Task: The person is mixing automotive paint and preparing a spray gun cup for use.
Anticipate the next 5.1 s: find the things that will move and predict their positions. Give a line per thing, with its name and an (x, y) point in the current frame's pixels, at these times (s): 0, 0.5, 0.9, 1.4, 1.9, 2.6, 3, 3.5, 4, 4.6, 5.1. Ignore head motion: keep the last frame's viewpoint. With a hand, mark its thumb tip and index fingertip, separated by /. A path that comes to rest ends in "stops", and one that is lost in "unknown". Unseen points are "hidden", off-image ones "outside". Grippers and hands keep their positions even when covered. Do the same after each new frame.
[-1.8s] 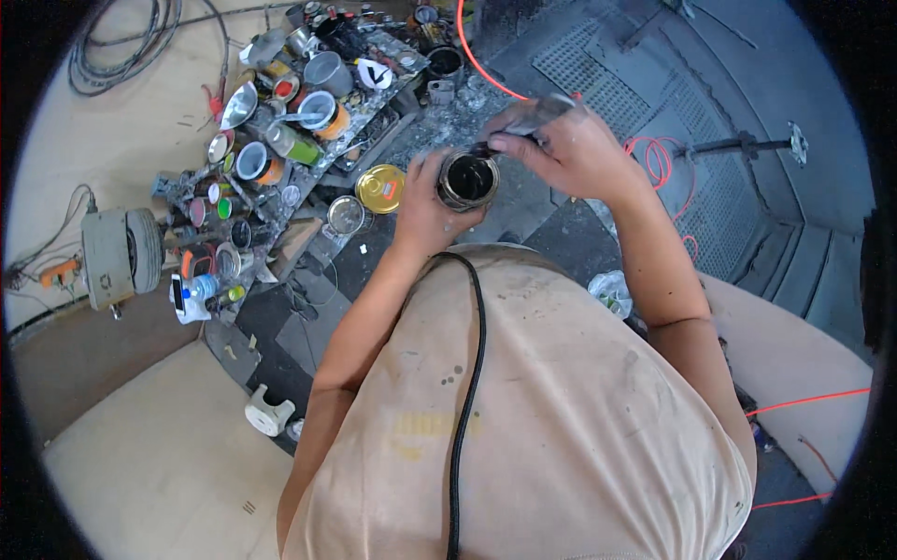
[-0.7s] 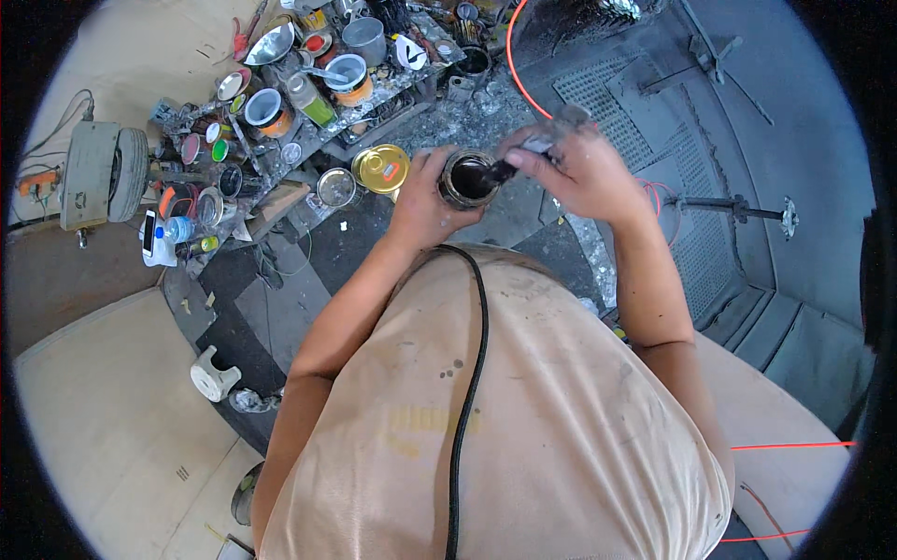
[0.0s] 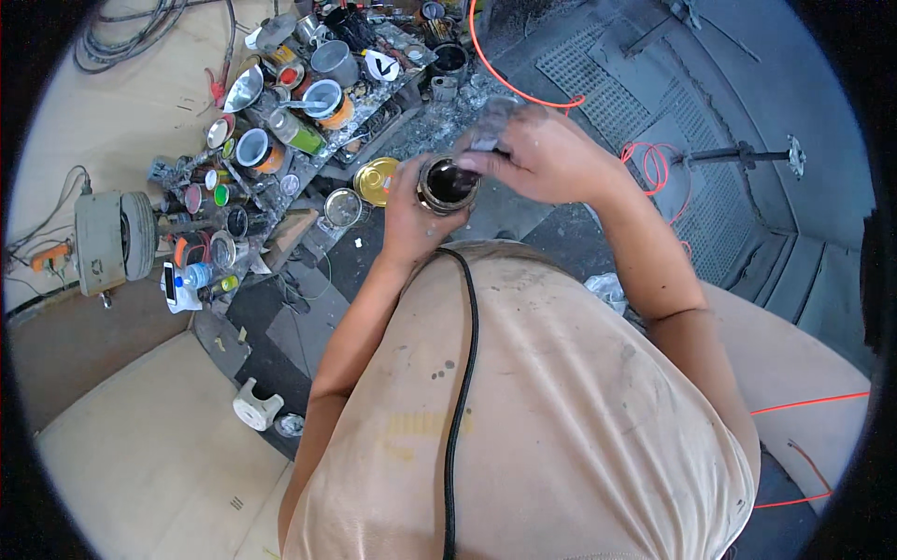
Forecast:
small glass jar of dark paint: (448, 185) (439, 186) (431, 187) (417, 179) (423, 172) (419, 171) (431, 177) (458, 203) (491, 203) (529, 207) (516, 199)
flat metal stirring stick: (484, 140) (465, 141) (452, 144) (454, 134) (477, 125) (518, 104) (510, 126) (486, 170) hidden hidden hidden
right hand: (476, 148)/(472, 137) (465, 156)/(463, 142) (454, 158)/(454, 148) (444, 152)/(448, 145) (463, 130)/(462, 128) (571, 64)/(548, 74) (504, 125)/(496, 122) (480, 182)/(497, 176) (533, 166)/(548, 166) (592, 187)/(600, 179) (578, 185)/(589, 179)

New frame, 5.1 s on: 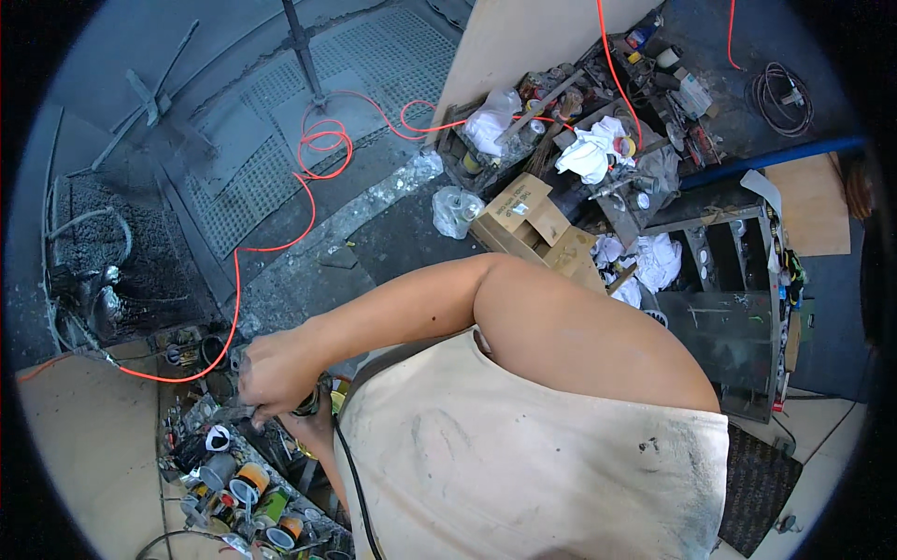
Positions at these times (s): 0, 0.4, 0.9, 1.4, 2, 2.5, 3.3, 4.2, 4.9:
small glass jar of dark paint: (307, 402) (309, 406) (303, 407) (304, 406) (305, 405) (307, 413) (297, 424) (283, 481) (264, 479)
flat metal stirring stick: hidden hidden hidden hidden hidden hidden (245, 450) (247, 498) (227, 493)
left hand: (316, 390)/(280, 387) (319, 396)/(277, 390) (317, 394)/(278, 391) (318, 393)/(275, 390) (324, 393)/(277, 387) (328, 395)/(284, 395) (332, 395)/(287, 402) (309, 445)/(273, 451) (275, 446)/(270, 464)
right hand: (266, 420)/(263, 393) (260, 426)/(259, 399) (261, 417)/(260, 392) (262, 413)/(262, 388) (267, 414)/(268, 389) (276, 416)/(275, 391) (266, 361)/(273, 360) (291, 419)/(275, 409) (250, 380)/(243, 373)

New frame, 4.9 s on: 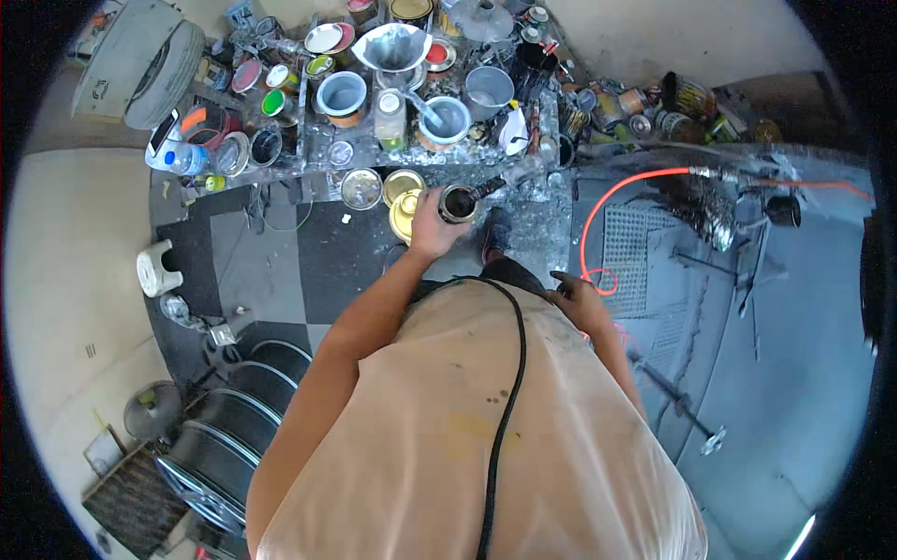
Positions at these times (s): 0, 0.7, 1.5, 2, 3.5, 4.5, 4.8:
small glass jar of dark paint: (458, 204) (489, 135) stops
flat metal stirring stick: (502, 179) (515, 93) stops
white paper cone paint strainer: (391, 49) (391, 49) (391, 49) (391, 47) (376, 147) (258, 106) (252, 109)
left hand: (469, 225)/(452, 190) (500, 145)/(465, 133) (422, 268)/(410, 269) (388, 314)/(379, 311) (386, 196)/(379, 144) (268, 131)/(248, 122) (249, 127)/(235, 116)
right hand: (555, 295)/(560, 276) (633, 264)/(631, 248) (566, 223)/(560, 206) (435, 89)/(436, 69) (427, 189)/(424, 145) (438, 265)/(449, 241) (457, 270)/(470, 247)

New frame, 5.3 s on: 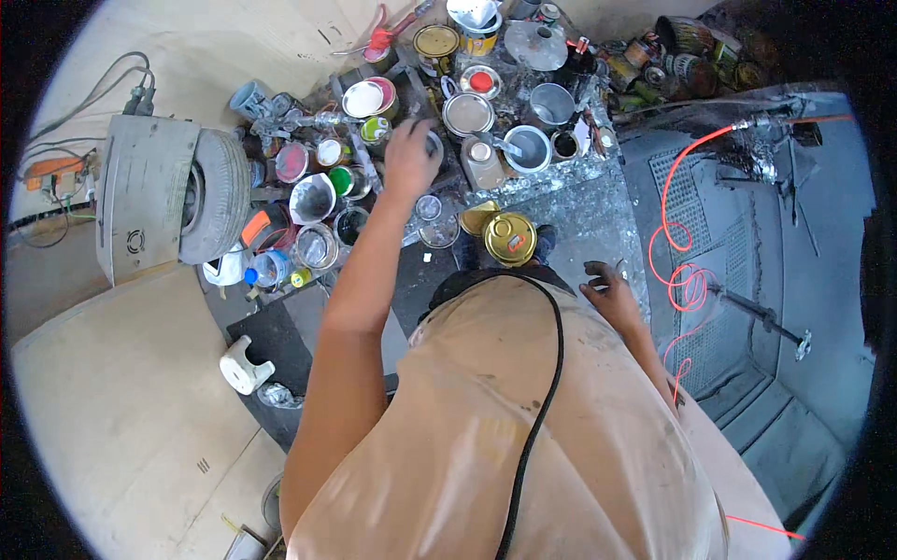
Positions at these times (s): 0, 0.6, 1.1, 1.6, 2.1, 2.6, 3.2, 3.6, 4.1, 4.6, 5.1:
metal paint can with dark red label: (468, 119) (463, 113) (456, 105) (550, 226) (569, 202) (599, 159) (584, 142) (583, 138) (586, 141) (605, 146) (604, 181)
round metal paint can lid: (468, 113) (460, 107) (426, 105) (533, 227) (544, 223) (445, 257) (495, 270) (494, 268) (499, 256) (550, 188) (604, 181)
left hand: (428, 150)/(428, 120) (452, 129)/(468, 89) (417, 143)/(424, 63) (524, 254)/(529, 181) (557, 240)/(540, 179) (471, 253)/(410, 259) (527, 269)/(462, 266) (528, 268)/(461, 263) (535, 259)/(469, 245) (574, 214)/(532, 167) (600, 204)/(594, 142)
right hand: (588, 289)/(590, 268) (585, 329)/(591, 311) (567, 266)/(578, 230) (542, 246)/(540, 181) (576, 232)/(575, 164) (611, 189)/(605, 130) (603, 167)/(585, 115) (603, 163)/(579, 110) (605, 164)/(587, 109) (609, 178)/(610, 124) (603, 206)/(596, 146)

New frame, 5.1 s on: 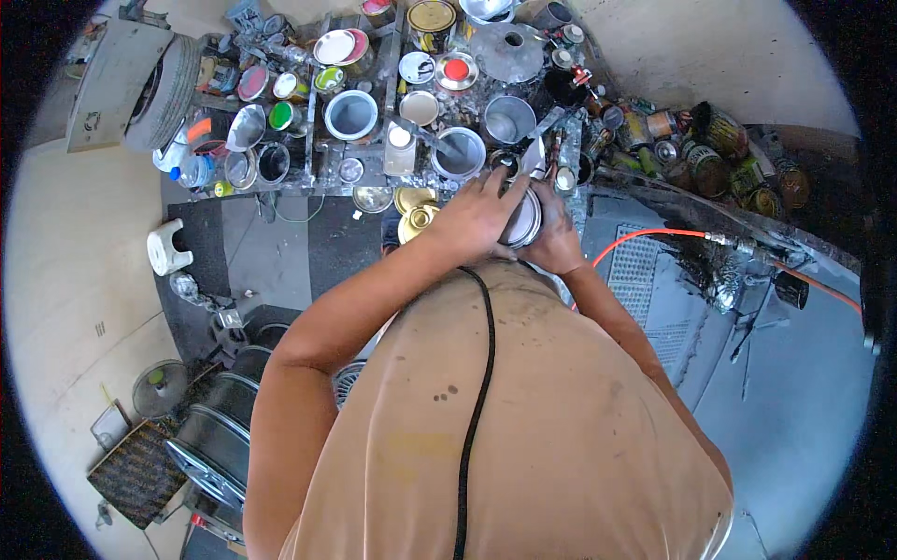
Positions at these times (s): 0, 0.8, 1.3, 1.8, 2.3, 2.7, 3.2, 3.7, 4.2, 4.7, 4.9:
small glass jar of dark paint: (503, 164) (503, 164) (507, 168) (514, 177) (450, 212) (353, 240) (326, 276) (328, 347) (282, 347) (261, 351) (262, 353)
flat metal stirring stick: (538, 132) (538, 132) (537, 131) (552, 141) (515, 149) (396, 196) (332, 279) (327, 352) (275, 358) (252, 364) (258, 366)
metal paint can with dark red label: (523, 218) (432, 88) (429, 104) stops
round metal paint can lid: (517, 218) (432, 79) (429, 98) stops
left hand: (502, 239)/(523, 173) (436, 107)/(420, 61) (452, 142)/(441, 103) (414, 264)/(409, 238) (447, 239)/(451, 181) (377, 259)/(378, 201) (359, 289)/(339, 236) (357, 351)/(328, 305) (313, 355)/(287, 311) (289, 355)/(268, 314) (291, 357)/(270, 316)
right hand: (510, 242)/(530, 180) (550, 206)/(565, 182) (499, 190)/(525, 167) (500, 190)/(527, 170) (451, 234)/(483, 193) (394, 211)/(406, 179) (333, 281)/(337, 268) (321, 355)/(325, 338) (272, 362)/(275, 347) (256, 362)/(257, 351) (263, 362)/(262, 350)

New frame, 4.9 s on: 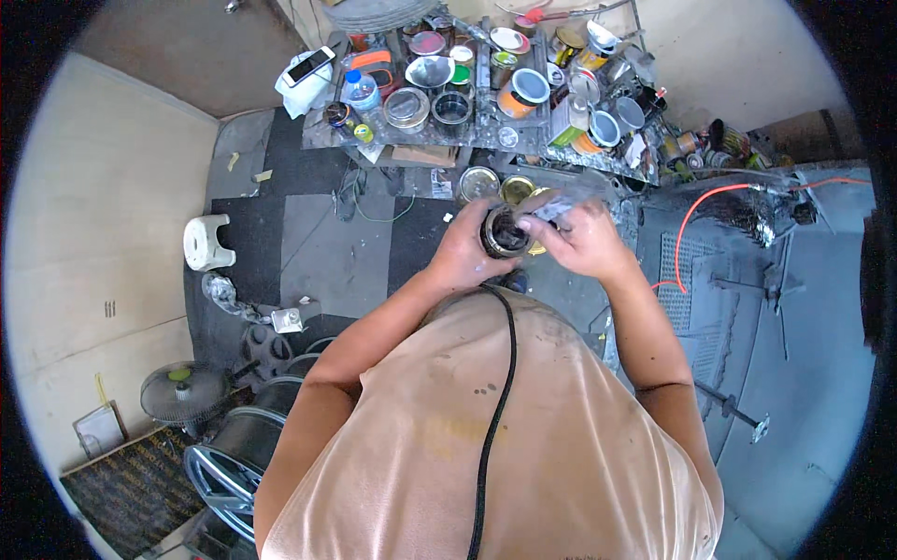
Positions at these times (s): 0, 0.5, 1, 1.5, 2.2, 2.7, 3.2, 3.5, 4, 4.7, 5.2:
flat metal stirring stick: (556, 206) (568, 217) (559, 214) (573, 210) (577, 222) (573, 224) (571, 222) (575, 216) (574, 227) (563, 221) (576, 208)
right hand: (534, 222)/(532, 211) (542, 233)/(544, 223) (541, 228)/(542, 218) (545, 227)/(548, 216) (555, 231)/(556, 222) (548, 233)/(551, 222) (547, 230)/(546, 222) (547, 228)/(546, 221) (550, 232)/(549, 225) (544, 229)/(545, 223) (556, 214)/(558, 210)

